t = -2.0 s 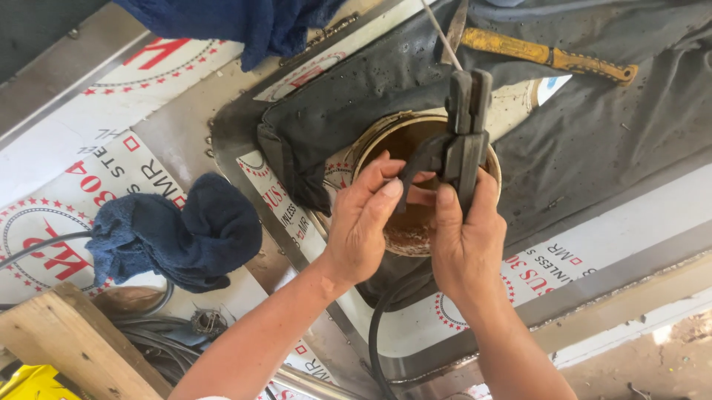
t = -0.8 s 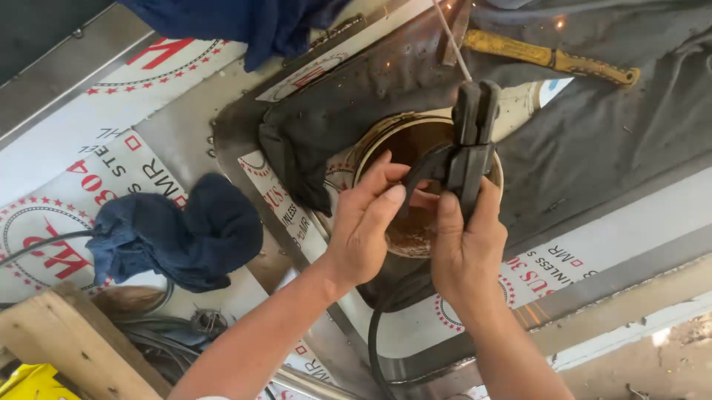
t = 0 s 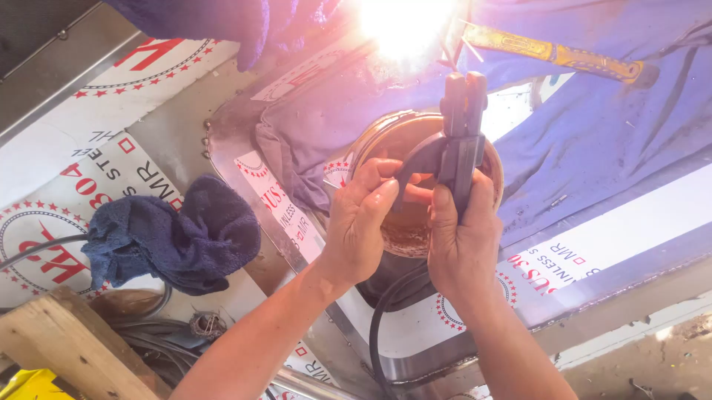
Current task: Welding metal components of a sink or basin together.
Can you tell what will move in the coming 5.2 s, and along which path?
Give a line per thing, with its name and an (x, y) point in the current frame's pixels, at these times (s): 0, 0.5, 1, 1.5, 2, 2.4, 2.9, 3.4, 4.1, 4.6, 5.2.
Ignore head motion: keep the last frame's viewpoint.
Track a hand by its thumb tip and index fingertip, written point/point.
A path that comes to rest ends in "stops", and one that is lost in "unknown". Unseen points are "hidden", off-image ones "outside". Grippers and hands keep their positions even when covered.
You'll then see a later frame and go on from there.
right hand: (443, 192)/(446, 170) (441, 190)/(448, 172) (442, 195)/(449, 176) (440, 189)/(444, 169) (439, 188)/(445, 173) (437, 186)/(443, 171) (441, 193)/(448, 171) (441, 187)/(439, 173) (440, 189)/(438, 177) (441, 188)/(442, 173) (444, 197)/(441, 187)

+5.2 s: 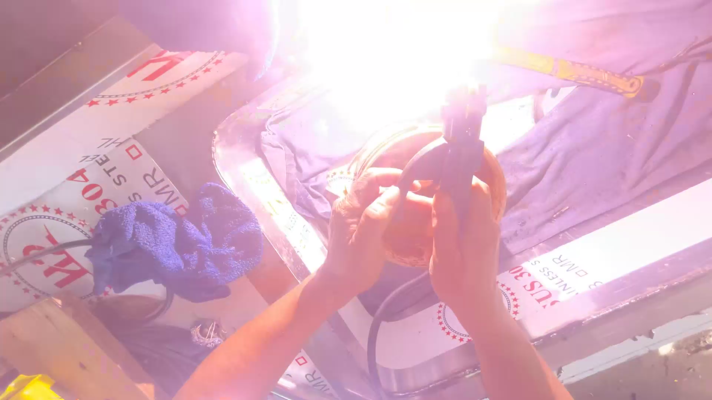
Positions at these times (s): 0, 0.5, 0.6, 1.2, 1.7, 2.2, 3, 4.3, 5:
right hand: (445, 205)/(443, 195) (449, 193)/(441, 184) (445, 193)/(438, 183) (443, 197)/(435, 185) (439, 198)/(437, 185) (442, 198)/(433, 189) (442, 196)/(430, 188) stops

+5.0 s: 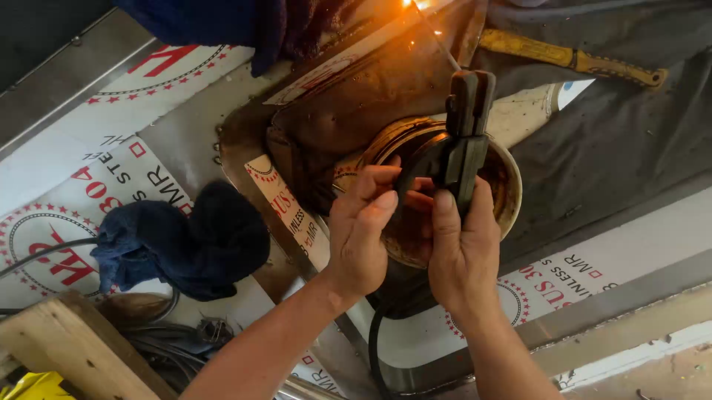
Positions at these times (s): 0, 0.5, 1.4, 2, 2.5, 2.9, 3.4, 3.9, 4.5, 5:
black electrode holder with welding rod: (465, 149) (465, 144) (459, 141) (459, 141) (459, 140) (457, 142) (450, 140) stops

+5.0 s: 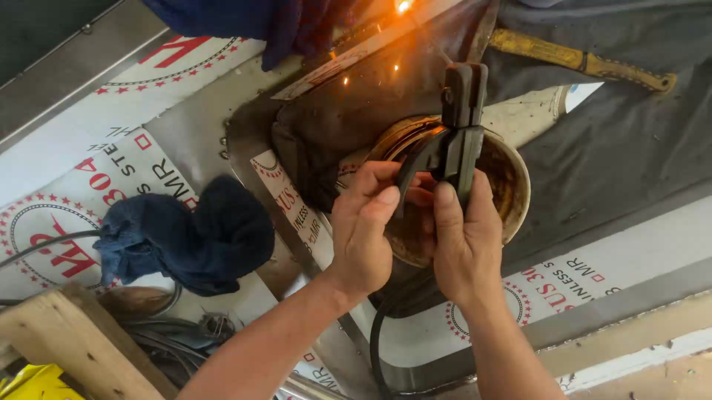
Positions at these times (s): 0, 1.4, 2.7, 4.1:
black electrode holder with welding rod: (461, 139) (453, 135) (451, 134) (446, 136)

